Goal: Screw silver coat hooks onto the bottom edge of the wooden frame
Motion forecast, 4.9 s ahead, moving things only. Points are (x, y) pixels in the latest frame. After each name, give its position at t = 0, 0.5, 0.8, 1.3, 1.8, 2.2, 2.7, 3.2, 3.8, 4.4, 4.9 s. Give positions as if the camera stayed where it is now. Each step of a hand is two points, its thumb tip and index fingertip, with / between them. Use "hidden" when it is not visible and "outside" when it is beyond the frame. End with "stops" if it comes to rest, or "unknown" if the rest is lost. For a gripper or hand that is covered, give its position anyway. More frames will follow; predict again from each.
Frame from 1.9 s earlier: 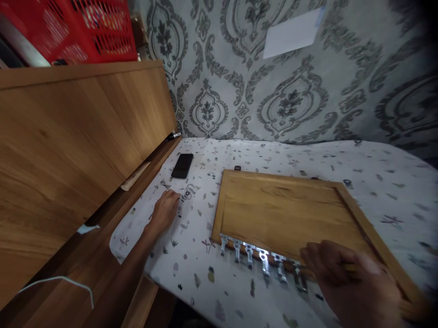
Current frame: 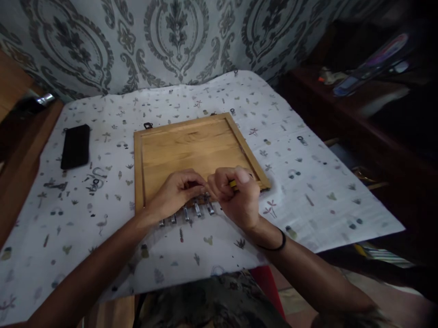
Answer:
yellow and black screwdriver: (233, 184) (232, 186) (232, 187) (232, 189) (232, 189) (232, 190) (232, 191) (232, 193) stops
left hand: (209, 189)/(207, 193) (213, 192)/(212, 197) (210, 193)/(210, 200) (209, 191)/(206, 198) (209, 191)/(206, 198) (209, 193)/(207, 200) (207, 193)/(211, 203) (205, 191)/(204, 199) (204, 190)/(207, 199) (205, 192)/(205, 200) (208, 192)/(212, 200)
right hand: (236, 161)/(236, 196) (236, 164)/(235, 197) (243, 164)/(235, 198) (240, 169)/(233, 199) (240, 170)/(235, 200) (236, 170)/(234, 199) (233, 173)/(234, 201) (233, 176)/(234, 201) (235, 176)/(235, 202) (237, 180)/(234, 203) (236, 179)/(234, 204)

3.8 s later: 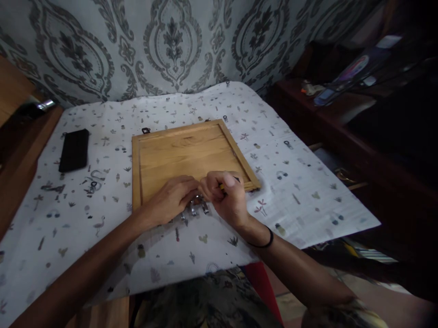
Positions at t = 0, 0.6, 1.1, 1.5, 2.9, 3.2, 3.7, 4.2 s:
left hand: (199, 189)/(201, 198) (200, 192)/(200, 200) (203, 191)/(206, 199) (178, 187)/(186, 187) (65, 190)/(74, 185) (76, 190)/(85, 188) (82, 192)/(87, 193) (72, 182)/(69, 186)
right hand: (222, 171)/(226, 197) (224, 174)/(225, 199) (223, 174)/(225, 199) (221, 173)/(225, 199) (215, 166)/(222, 196) (205, 170)/(221, 196) stops

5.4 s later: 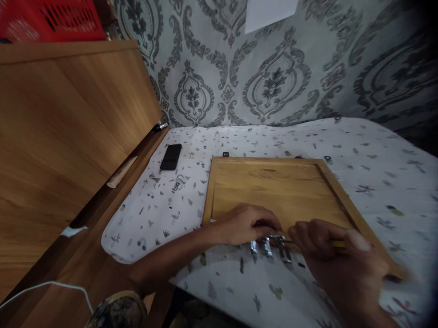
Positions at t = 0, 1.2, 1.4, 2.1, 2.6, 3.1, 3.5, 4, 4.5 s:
yellow and black screwdriver: (337, 244) (353, 244) stops
left hand: (275, 232)/(281, 235) (279, 239)/(287, 248) (279, 241)/(291, 251) (285, 238)/(290, 246) (283, 241)/(287, 246) (285, 241)/(280, 244) (281, 235)/(286, 246) (280, 250)/(285, 251) (279, 248)/(281, 246)
right hand: (332, 217)/(338, 259) (374, 227)/(344, 260) (373, 228)/(348, 261) (376, 231)/(345, 262) (374, 233)/(343, 261) (374, 229)/(343, 260) stops

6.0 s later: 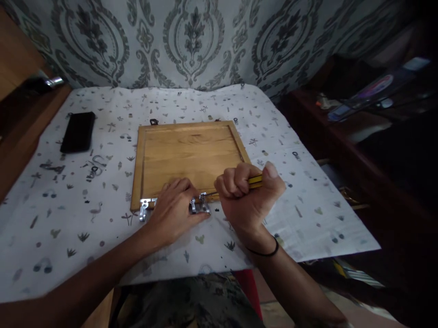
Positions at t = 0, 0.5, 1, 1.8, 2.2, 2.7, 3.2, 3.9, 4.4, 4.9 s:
yellow and black screwdriver: (252, 181) (246, 179) (236, 177) (224, 172) (220, 176) (221, 174) (218, 176) (216, 175) (217, 176) (220, 177)
right hand: (276, 151)/(251, 194) (261, 151)/(243, 192) (257, 145)/(237, 190) (239, 147)/(218, 177) (236, 155)/(216, 170) (231, 158)/(220, 159) (223, 164)/(227, 163) (224, 168)/(217, 155) (218, 169)/(221, 160) (217, 170)/(222, 163)

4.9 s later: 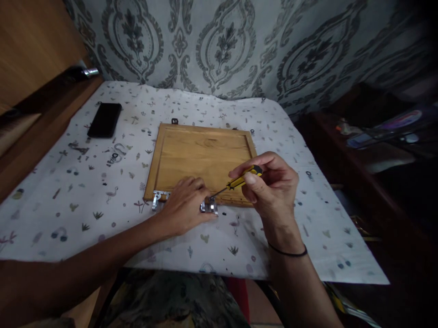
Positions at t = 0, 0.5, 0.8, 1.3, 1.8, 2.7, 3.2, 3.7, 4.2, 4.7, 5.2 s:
yellow and black screwdriver: (242, 179) (240, 179) (236, 179) (240, 178) (251, 177) (242, 180) (241, 181) stops
right hand: (243, 172)/(245, 167) (233, 179)/(245, 174) (238, 177)/(234, 168) (240, 176)/(234, 162) (254, 167)/(254, 166) (239, 172)/(244, 171) (251, 176)/(238, 166) (256, 175)/(241, 163) (255, 175)/(240, 163) (257, 178)/(241, 164) (252, 179)/(239, 163)

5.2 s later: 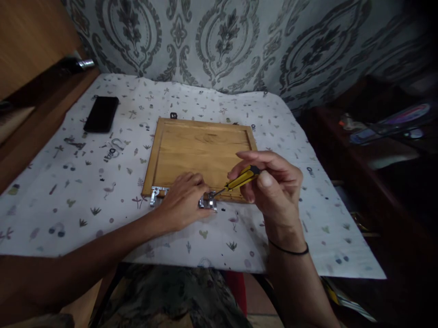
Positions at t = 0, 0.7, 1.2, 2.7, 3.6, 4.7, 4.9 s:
right hand: (252, 174)/(239, 157) (245, 174)/(236, 165) (245, 176)/(237, 166) (244, 180)/(234, 165) (223, 186)/(240, 179) (217, 187)/(226, 187) (220, 183)/(227, 185)

